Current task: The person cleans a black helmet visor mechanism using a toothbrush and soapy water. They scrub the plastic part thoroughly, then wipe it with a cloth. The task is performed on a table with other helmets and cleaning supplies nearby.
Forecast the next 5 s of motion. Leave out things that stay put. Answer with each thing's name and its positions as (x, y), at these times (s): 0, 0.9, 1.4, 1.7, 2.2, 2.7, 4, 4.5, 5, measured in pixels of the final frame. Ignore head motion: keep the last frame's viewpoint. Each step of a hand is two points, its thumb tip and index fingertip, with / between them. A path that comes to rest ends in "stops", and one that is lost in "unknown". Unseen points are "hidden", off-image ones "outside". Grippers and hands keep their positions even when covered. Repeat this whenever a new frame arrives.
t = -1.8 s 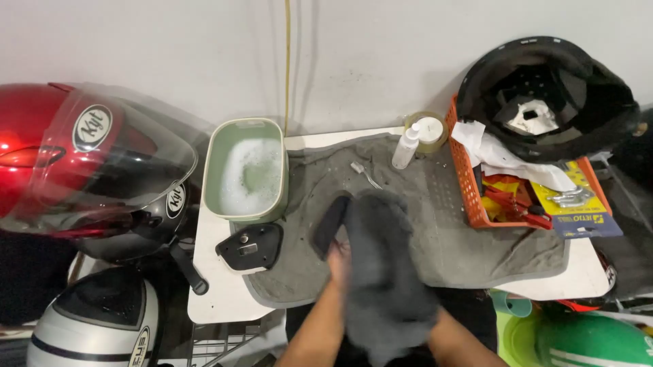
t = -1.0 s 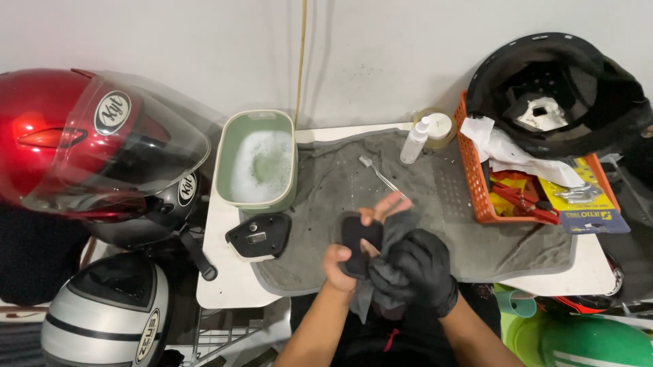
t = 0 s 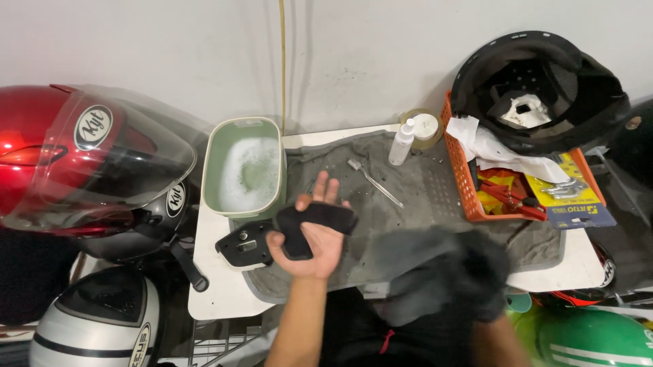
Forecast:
dark gray cloth: (428, 277) (517, 248) stops
curved black foam pad: (309, 222) (345, 220) (346, 170) (346, 172) (347, 196) (354, 190) (364, 177) (350, 152) (348, 157)
left hand: (281, 239)/(301, 213) (324, 238)/(338, 196) (352, 178)/(356, 151) (346, 164)/(352, 163) (352, 163)/(356, 179) (346, 155)/(345, 179) (354, 168)/(343, 183) (355, 167)/(355, 171) (354, 165)/(352, 181)
right hand: (422, 273)/(429, 247) (401, 229)/(388, 230) (354, 176)/(366, 173) (351, 172)/(359, 169) (351, 166)/(354, 176) (354, 163)/(360, 176) (374, 164)/(369, 165) (361, 168)/(355, 167) (369, 163)/(361, 164)

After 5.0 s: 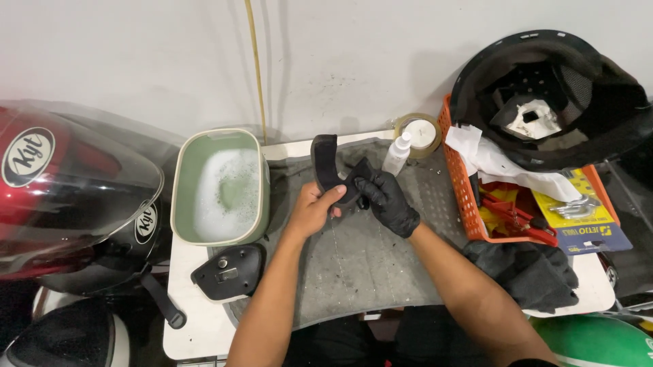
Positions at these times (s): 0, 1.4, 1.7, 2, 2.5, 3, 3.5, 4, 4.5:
curved black foam pad: (337, 176) (339, 204) (338, 207) (341, 209) (332, 190) (338, 189) (341, 187) (342, 181) (350, 187)
left hand: (343, 187)/(341, 205) (321, 171)/(324, 186) (321, 172)/(318, 193) (313, 171)/(316, 198) (318, 174)/(329, 172) (328, 182)/(337, 173) (338, 188)/(343, 182) (341, 185)/(347, 184) (347, 187)/(350, 185)
right hand: (361, 180)/(351, 180) (354, 185)/(361, 199) (352, 189)/(360, 203) (354, 186)/(365, 202) (351, 180)/(348, 178) (343, 195)/(346, 166) (341, 196)/(343, 178) (347, 189)/(346, 181) (355, 182)/(352, 178)

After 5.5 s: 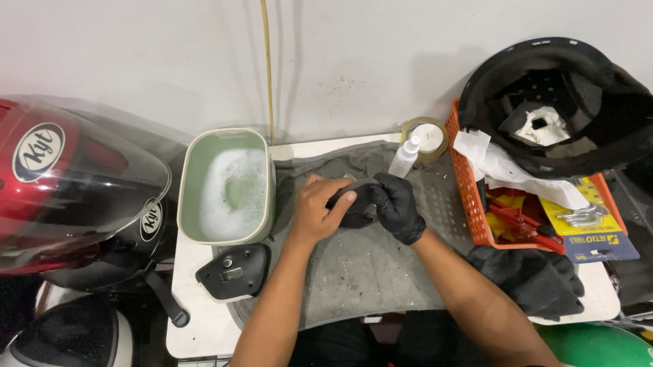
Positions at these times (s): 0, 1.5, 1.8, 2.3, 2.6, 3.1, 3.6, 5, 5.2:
curved black foam pad: (355, 203) (347, 188) (341, 176) (335, 188) (338, 185) (339, 181) (340, 178) (305, 193) (325, 200)
left hand: (352, 188)/(355, 187) (323, 175)/(334, 177) (317, 166)/(331, 170) (313, 170)/(322, 189) (315, 168)/(326, 193) (313, 167)/(327, 190) (314, 163)/(324, 183) (287, 166)/(321, 175) (320, 180)/(327, 163)
right hand: (375, 184)/(372, 194) (379, 173)/(374, 186) (372, 177)/(368, 177) (358, 196)/(351, 187) (360, 193)/(355, 183) (360, 190)/(355, 180) (364, 189)/(357, 181) (378, 187)/(379, 173) (377, 185)/(377, 175)

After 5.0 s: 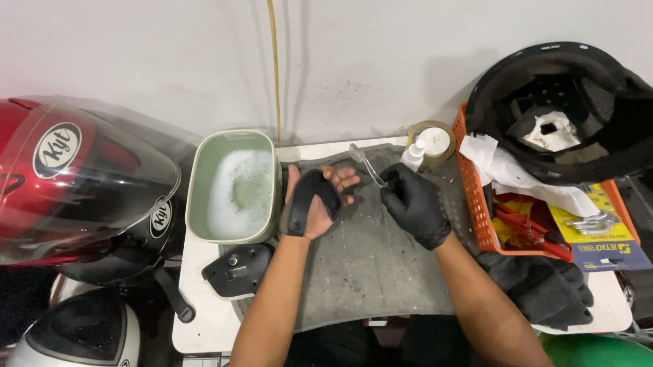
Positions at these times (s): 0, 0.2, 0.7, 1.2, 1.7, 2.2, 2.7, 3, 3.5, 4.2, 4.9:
curved black foam pad: (310, 194) (330, 201) (348, 212) stops
clear toothbrush: (371, 170) (368, 174) (364, 179) (358, 180) stops
black and white plastic helmet part: (238, 270) (238, 270) (238, 270) (240, 268) (232, 288) (279, 277) (291, 263) (292, 264) (302, 265) (312, 262) (300, 239)
left hand: (292, 167)/(326, 177) (325, 181)/(332, 165) (341, 242)/(345, 237) (265, 280)/(226, 252) (226, 305)/(221, 299) (252, 282)/(258, 274) (272, 277)/(271, 259) (283, 283)/(276, 264) (295, 284)/(287, 267) (302, 281)/(295, 262) (300, 249)/(282, 234)
right hand: (382, 189)/(384, 176) (381, 188)/(382, 177) (377, 191)/(378, 181) (373, 192)/(373, 182) (373, 191)/(372, 184) (370, 193)/(370, 185) (369, 197)/(371, 186) (370, 196)/(373, 187) (371, 194)/(372, 187) (369, 197)/(371, 186) (367, 196)/(366, 183)

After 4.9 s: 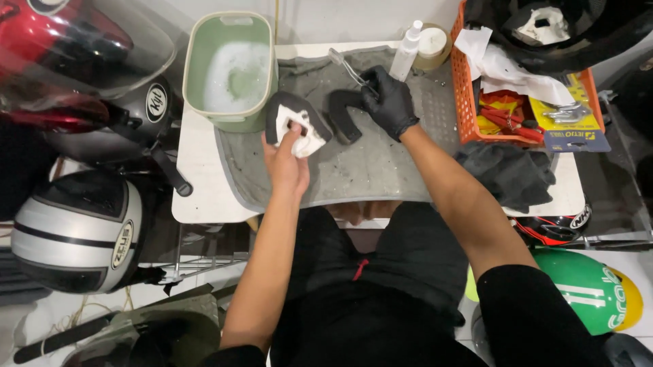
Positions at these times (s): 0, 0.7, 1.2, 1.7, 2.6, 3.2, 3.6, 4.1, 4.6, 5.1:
clear toothbrush: (352, 71) (350, 68) (342, 64) (309, 63) (247, 61) (250, 46) (305, 25) (296, 62) (313, 54) (333, 54)
black and white plastic helmet part: (297, 125) (309, 105) (306, 97) (288, 127) (305, 152) (312, 144) (288, 106) (265, 86) (283, 96) (306, 75)
left hand: (297, 126)/(279, 117) (309, 106)/(293, 93) (301, 99)/(310, 94) (256, 121)/(291, 117) (286, 134)/(313, 138) (281, 126)/(319, 123) (276, 100)/(293, 74) (229, 78)/(271, 44) (250, 84)/(285, 61) (271, 59)/(315, 38)
right hand: (364, 88)/(364, 75) (363, 85)/(362, 73) (355, 78)/(354, 66) (225, 31)/(227, 30) (258, 64)/(264, 67) (264, 42)/(272, 41) (333, 36)/(325, 44) (322, 72)/(318, 59) (339, 63)/(331, 52) (356, 59)/(349, 44)

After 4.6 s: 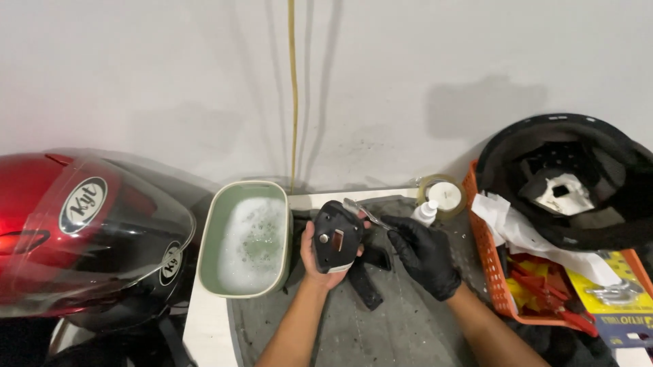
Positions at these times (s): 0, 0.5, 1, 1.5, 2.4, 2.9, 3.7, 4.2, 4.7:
clear toothbrush: (370, 216) (390, 218) (393, 234) (419, 230) (400, 236) (398, 232) (390, 251) (410, 234) (412, 231)
black and white plastic helmet part: (337, 238) (362, 224) (381, 227) (387, 230) (384, 225) (385, 227) (381, 225) (388, 230) (387, 230)
left hand: (309, 223)/(346, 205) (333, 207)/(378, 191) (354, 206)/(402, 196) (363, 204)/(412, 200) (359, 201)/(403, 193) (365, 201)/(410, 197) (359, 201)/(404, 195) (369, 203)/(414, 202) (372, 202)/(415, 203)
right hand: (394, 229)/(389, 218) (413, 227)/(407, 213) (421, 245)/(420, 227) (421, 250)/(422, 232) (417, 255)/(416, 241) (417, 252)/(416, 239) (414, 257)/(412, 240) (418, 247)/(417, 232) (418, 248)/(416, 235)

